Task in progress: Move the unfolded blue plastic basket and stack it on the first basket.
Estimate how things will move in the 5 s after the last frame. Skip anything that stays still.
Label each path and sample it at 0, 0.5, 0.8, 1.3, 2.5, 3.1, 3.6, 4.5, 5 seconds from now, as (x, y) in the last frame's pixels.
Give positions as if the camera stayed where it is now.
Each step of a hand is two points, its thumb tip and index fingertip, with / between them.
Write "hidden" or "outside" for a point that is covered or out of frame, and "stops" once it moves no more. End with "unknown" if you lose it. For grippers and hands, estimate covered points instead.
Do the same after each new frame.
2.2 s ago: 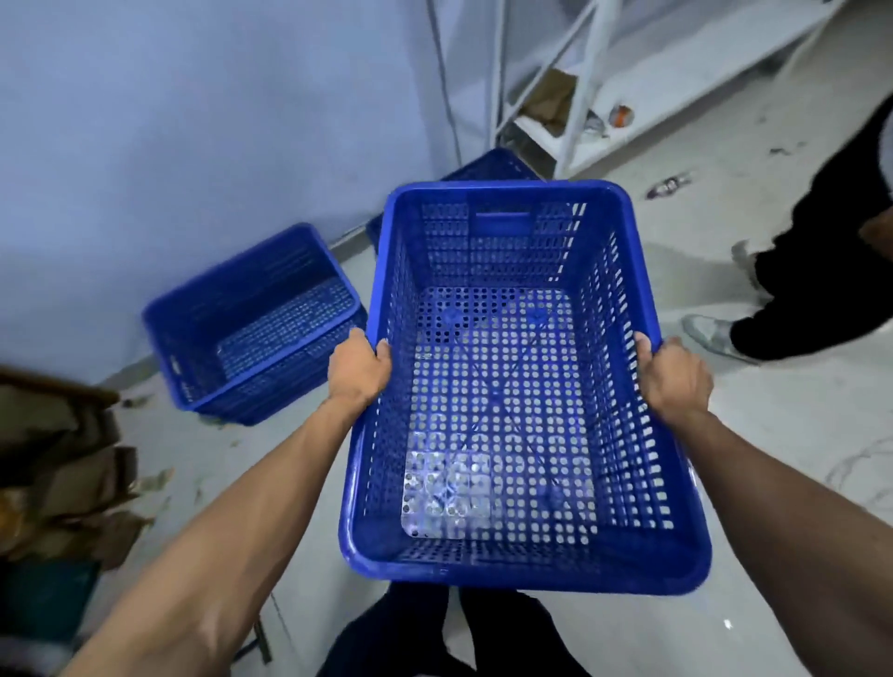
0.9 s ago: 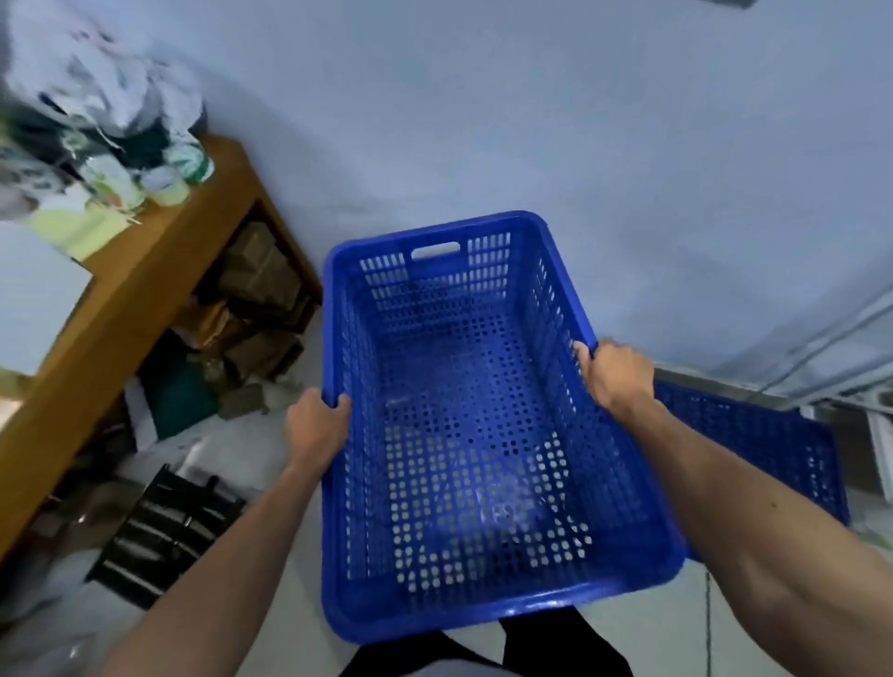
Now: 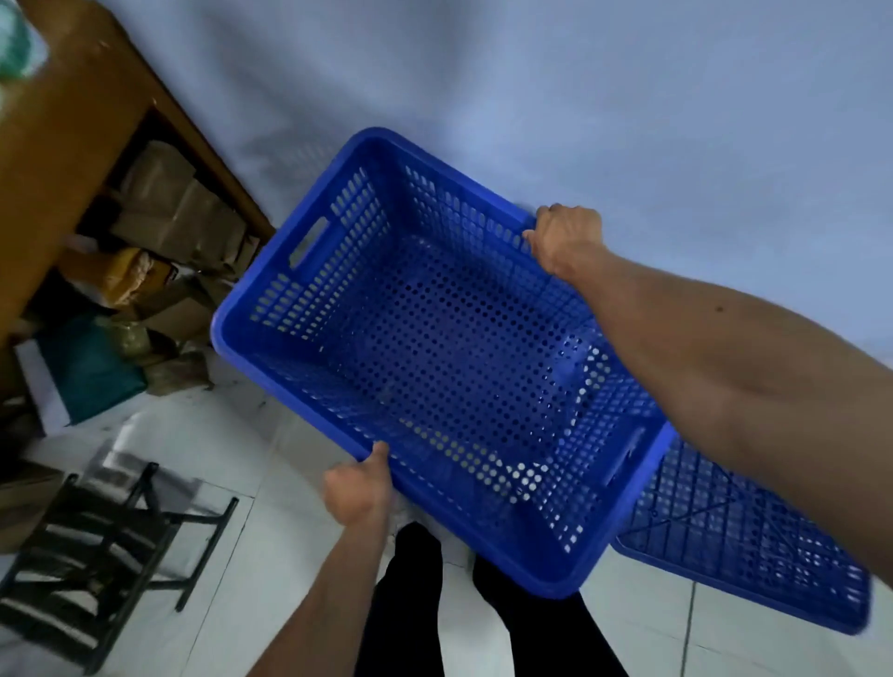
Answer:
blue perforated plastic basket: (449, 360) (460, 342) (466, 345) (461, 336) (474, 320) (473, 308) (479, 314) (475, 305) (464, 302)
left hand: (379, 438)/(379, 478) (428, 417)/(426, 448) (441, 419)/(441, 444) (431, 426)/(419, 406) (335, 400)/(338, 398) (343, 378)/(345, 382) (356, 392)/(364, 395) (356, 404)/(367, 373) (348, 387)/(362, 374)
right hand: (529, 229)/(550, 222) (520, 219)/(528, 199) (521, 222)/(528, 197) (526, 361)/(521, 331) (521, 461)/(525, 434) (524, 469)/(536, 454) (536, 455)/(544, 442) (535, 460)/(542, 458) (570, 462)/(569, 447)

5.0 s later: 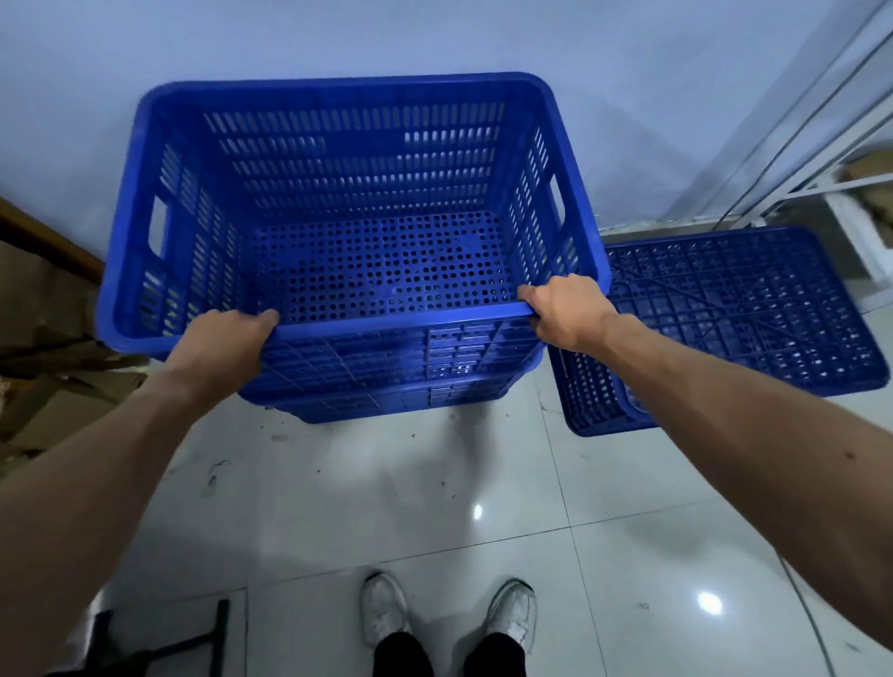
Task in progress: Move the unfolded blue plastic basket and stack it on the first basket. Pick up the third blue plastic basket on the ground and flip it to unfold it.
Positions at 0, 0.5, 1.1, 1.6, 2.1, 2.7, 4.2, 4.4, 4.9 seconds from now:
blue perforated plastic basket: (366, 240) (375, 239) (384, 235) (372, 227) stops
blue perforated plastic basket: (719, 318) (719, 318) (719, 318) (719, 318) (719, 318) (719, 318) (707, 333) (724, 362) (759, 503)
left hand: (253, 345)/(265, 326) (263, 345)/(273, 330) (328, 409)/(306, 321) (487, 543)/(464, 438) (857, 572)/(792, 487) (860, 425)/(823, 406) (677, 267)/(661, 240) (693, 289)/(682, 276) (727, 400)/(716, 391)
right hand: (539, 312)/(531, 301) (553, 308)/(542, 287) (539, 381)/(551, 302) (664, 583)/(691, 493) outside outside (766, 418)/(752, 427) (794, 454)/(777, 467) (851, 646)/(825, 654)

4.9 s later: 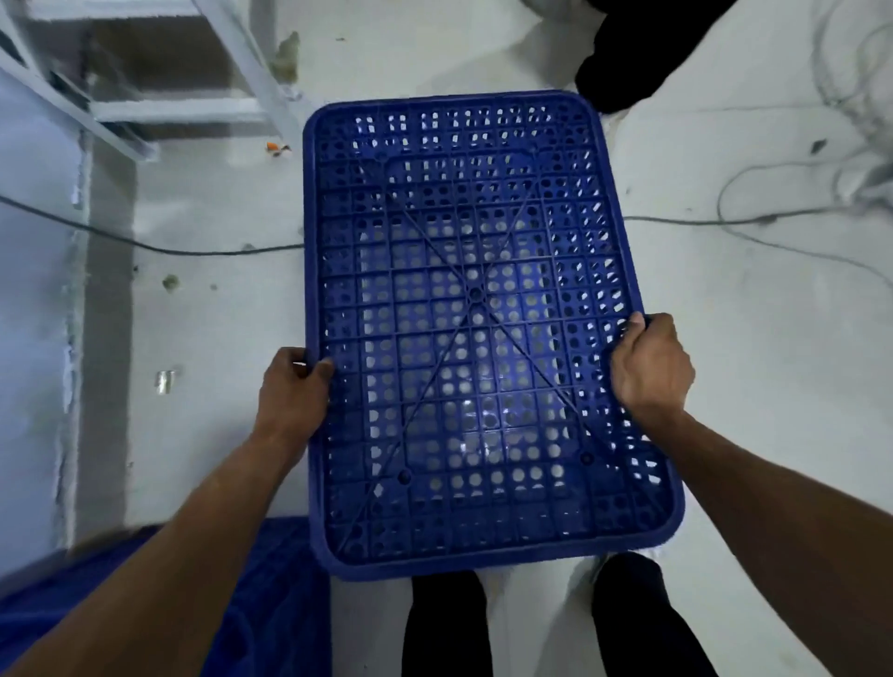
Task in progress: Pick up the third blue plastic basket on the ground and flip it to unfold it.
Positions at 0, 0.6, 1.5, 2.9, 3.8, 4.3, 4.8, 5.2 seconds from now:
blue perforated plastic basket: (477, 328) (645, 344) (724, 341) (556, 347) (526, 360) (747, 377) (754, 363) (736, 374)
left hand: (328, 353)/(316, 352) (496, 378)/(482, 383) (539, 381)/(528, 358) (432, 368)/(412, 366) (382, 401)/(368, 384) (571, 401)/(568, 401) (621, 375)/(590, 334) (798, 333)/(730, 332)
right hand: (647, 316)/(648, 333) (794, 335)/(786, 352) outside/(887, 364) (485, 387)/(495, 341) (664, 349)/(641, 364) outside/(864, 378) (885, 360)/(869, 375) (740, 393)/(729, 392)

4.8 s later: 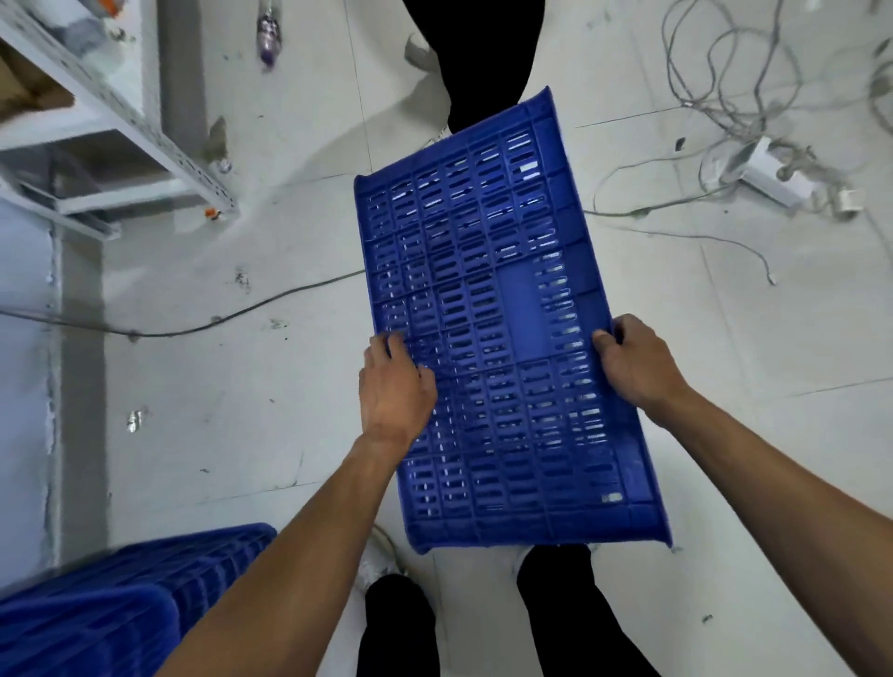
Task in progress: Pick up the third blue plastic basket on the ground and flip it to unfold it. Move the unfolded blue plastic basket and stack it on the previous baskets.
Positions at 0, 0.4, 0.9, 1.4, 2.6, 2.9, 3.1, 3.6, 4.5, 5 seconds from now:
blue perforated plastic basket: (495, 342) (433, 350) (392, 361) (362, 363) (377, 394) (356, 452) (327, 561) hidden hidden hidden
left hand: (418, 364)/(397, 336) (477, 316)/(458, 321) (279, 356)/(260, 358) (244, 384)/(239, 386) (218, 423)/(198, 425) (94, 545)/(68, 551) outside unknown
right hand: (600, 328)/(603, 341) (452, 365)/(459, 366) (451, 383)/(471, 358) (473, 336)/(491, 334) (512, 300)/(535, 311) (513, 260)/(542, 267) (503, 236)/(536, 246) unknown

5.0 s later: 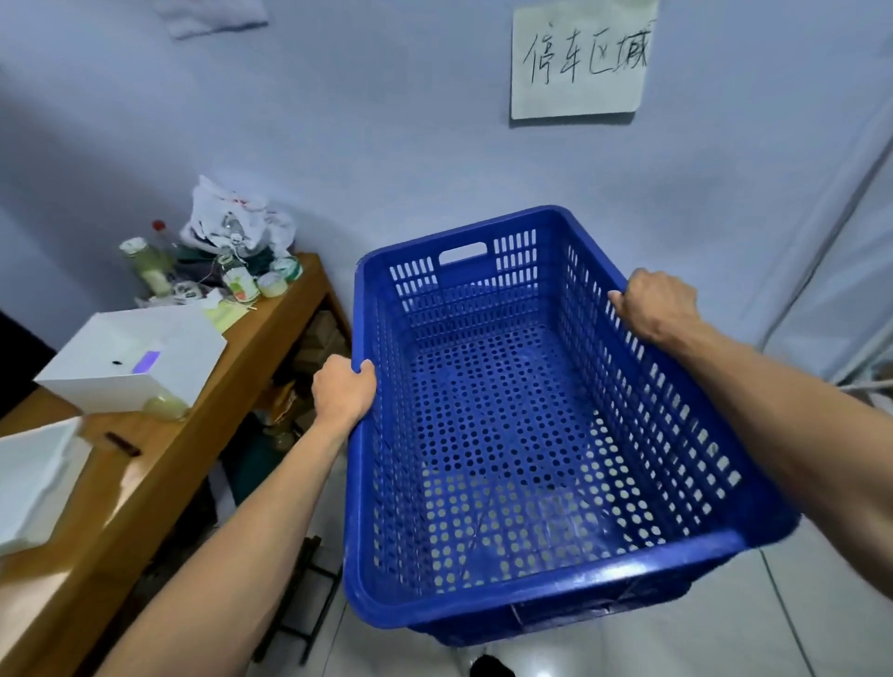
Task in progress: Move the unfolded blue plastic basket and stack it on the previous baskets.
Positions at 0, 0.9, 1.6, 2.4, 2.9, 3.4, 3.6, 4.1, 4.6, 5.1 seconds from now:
blue perforated plastic basket: (530, 426) (465, 339) (481, 323) (451, 322) (442, 317) (456, 292) (475, 278) (493, 263) stops
left hand: (366, 360)/(358, 382) (351, 331)/(356, 348) (376, 312)/(364, 320) (361, 313)/(365, 304) (375, 331)/(384, 328) (397, 308)/(414, 300) (417, 302)/(427, 294) (452, 292)/(455, 278) (439, 311)/(429, 305) (426, 304)/(421, 301)
right hand: (616, 287)/(643, 295) (518, 246)/(523, 235) (522, 249)/(524, 236) (406, 332)/(433, 349) (415, 366)/(428, 364) (489, 331)/(489, 331) (524, 316)/(522, 314) (549, 285)/(547, 278) (546, 309)/(561, 296) (530, 312)/(533, 308)

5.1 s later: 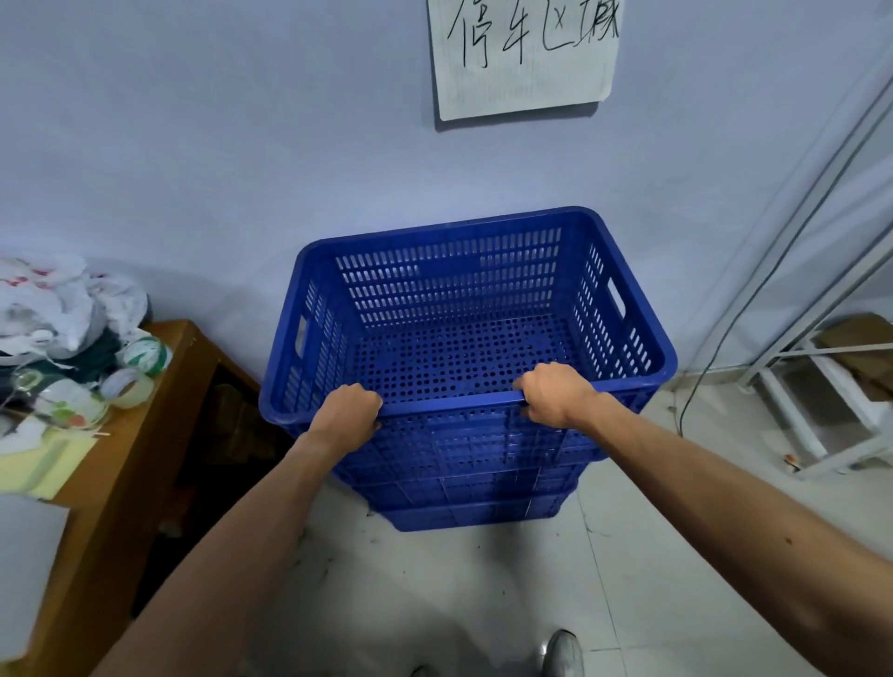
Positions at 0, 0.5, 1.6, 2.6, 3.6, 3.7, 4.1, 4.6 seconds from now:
blue perforated plastic basket: (463, 342) (451, 334) (456, 337) (458, 335) (450, 337) (447, 337) (448, 327) (451, 330)
left hand: (377, 417)/(368, 410) (367, 411)/(355, 406) (366, 405)/(355, 406) (366, 412)/(370, 404) (339, 428)/(354, 411) (339, 427)/(351, 408) (351, 413)/(358, 394) (353, 414)/(363, 400)
right hand: (526, 405)/(526, 394) (513, 391)/(515, 378) (513, 394)/(522, 383) (518, 395)/(536, 388) (505, 398)/(519, 384) (499, 400)/(513, 383) (500, 388)/(516, 374) (504, 390)/(521, 380)

